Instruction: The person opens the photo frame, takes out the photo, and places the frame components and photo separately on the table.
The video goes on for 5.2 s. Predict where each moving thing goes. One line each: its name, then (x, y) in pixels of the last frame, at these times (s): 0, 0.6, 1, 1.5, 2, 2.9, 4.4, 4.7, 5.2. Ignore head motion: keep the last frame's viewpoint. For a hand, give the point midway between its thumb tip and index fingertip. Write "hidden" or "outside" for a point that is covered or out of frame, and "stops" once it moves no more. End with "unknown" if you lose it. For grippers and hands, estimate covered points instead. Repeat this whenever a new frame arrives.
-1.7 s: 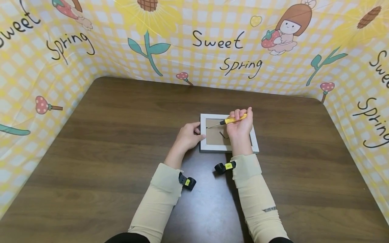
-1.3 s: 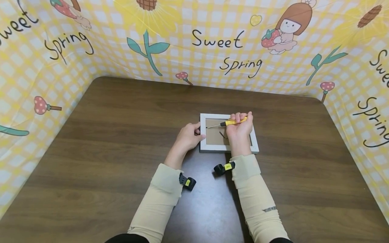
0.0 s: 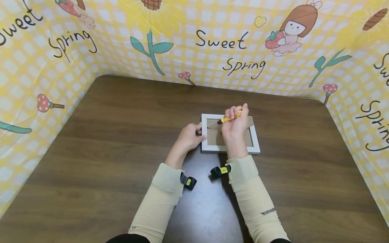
yellow-handled screwdriver: (224, 119) (216, 117) (208, 117) (220, 117) (227, 118) (282, 114) (303, 124) (307, 128) (314, 136)
left hand: (198, 130) (198, 130) (198, 131) (198, 129) (197, 128) (197, 129) (197, 130) (197, 132) (197, 144)
right hand: (234, 109) (220, 105) (209, 105) (227, 103) (241, 106) (276, 95) (295, 125) (296, 113) (253, 108)

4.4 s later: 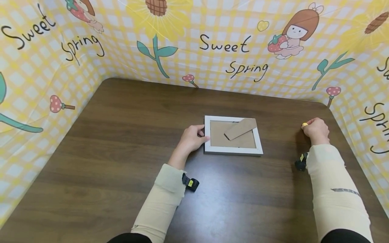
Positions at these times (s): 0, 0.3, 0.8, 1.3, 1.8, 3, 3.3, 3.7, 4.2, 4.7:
yellow-handled screwdriver: (305, 126) (309, 130) (316, 137) stops
left hand: (200, 131) (200, 133) (200, 145) (201, 146) (199, 143) (196, 128) (195, 126) (194, 127) (202, 137) (202, 133)
right hand: (297, 127) (299, 115) (256, 110) (247, 118) (249, 121) (254, 135) (254, 138) (253, 132) (243, 131) (242, 135)

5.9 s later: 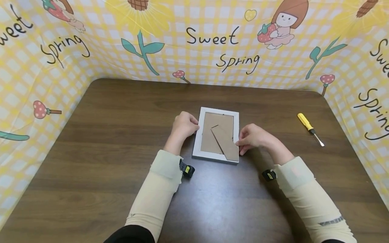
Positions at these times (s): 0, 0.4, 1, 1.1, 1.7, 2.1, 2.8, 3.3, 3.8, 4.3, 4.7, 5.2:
pale gray photo frame: (217, 134) (217, 134) (217, 134) (217, 134) (217, 134) (217, 133) (215, 131) (214, 128) (214, 126) (217, 125) (219, 125) (222, 125)
brown backing board with stand: (218, 134) (217, 134) (217, 134) (218, 134) (218, 134) (218, 133) (217, 131) (216, 128) (215, 126) (219, 126) (222, 127) (226, 129)
left hand: (192, 126) (188, 129) (191, 147) (191, 147) (190, 147) (191, 144) (189, 137) (190, 128) (192, 124) (201, 124) (204, 127) (209, 127)
right hand: (230, 144) (235, 130) (228, 125) (227, 126) (227, 127) (226, 126) (224, 124) (223, 124) (221, 123) (221, 124) (222, 117) (218, 100)

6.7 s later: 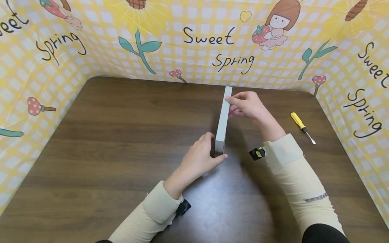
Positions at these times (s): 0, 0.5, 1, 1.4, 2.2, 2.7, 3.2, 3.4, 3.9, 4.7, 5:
pale gray photo frame: (224, 122) (224, 121) (226, 120) (226, 120) (222, 122) (222, 125) (218, 128) (216, 130) (215, 132) (212, 133) (211, 133)
pink flower photo: hidden hidden hidden hidden (220, 125) (221, 126) (217, 128) (215, 130) (214, 132) (212, 132) (210, 133)
clear glass pane: hidden hidden hidden hidden (220, 125) (221, 126) (217, 128) (215, 130) (214, 132) (212, 132) (210, 133)
left hand: (214, 147) (215, 147) (212, 149) (211, 148) (209, 149) (211, 151) (206, 153) (205, 154) (203, 155) (198, 144) (184, 126)
right hand: (221, 101) (221, 101) (224, 101) (227, 102) (229, 106) (229, 108) (225, 115) (223, 117) (223, 121) (224, 121) (226, 123)

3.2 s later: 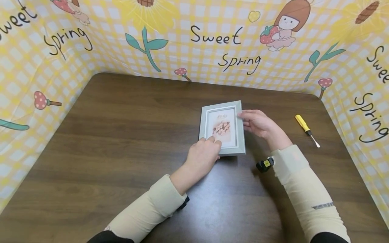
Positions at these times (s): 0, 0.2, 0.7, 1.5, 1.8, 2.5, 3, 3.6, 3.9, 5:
pale gray photo frame: (222, 128) (220, 130) (219, 132) (216, 133) (215, 133) (215, 133) (215, 132) (213, 130) (214, 129) (241, 130)
pink flower photo: (222, 128) (220, 130) (218, 131) (216, 132) stops
clear glass pane: (222, 128) (220, 130) (218, 131) (216, 132) stops
left hand: (210, 153) (209, 154) (207, 155) (202, 143) (188, 125) (191, 133) (190, 132) (188, 127) (188, 126) (213, 128)
right hand: (229, 115) (228, 117) (227, 121) (228, 121) (231, 124) (227, 131) (227, 130) (226, 128) (227, 127) (251, 127)

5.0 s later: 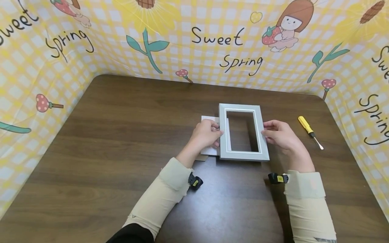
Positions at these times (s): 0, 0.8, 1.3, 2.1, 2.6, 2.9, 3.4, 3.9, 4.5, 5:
pale gray photo frame: (243, 132) (263, 135) (268, 139) (272, 141) stops
left hand: (215, 130) (236, 133) (241, 137) (243, 142) (214, 127) (193, 128) (194, 133) (196, 136) (195, 138) (193, 136)
right hand: (253, 128) (274, 133) (276, 137) (281, 139) (282, 129) (266, 119) (233, 118) (226, 129) (224, 132) (223, 133)

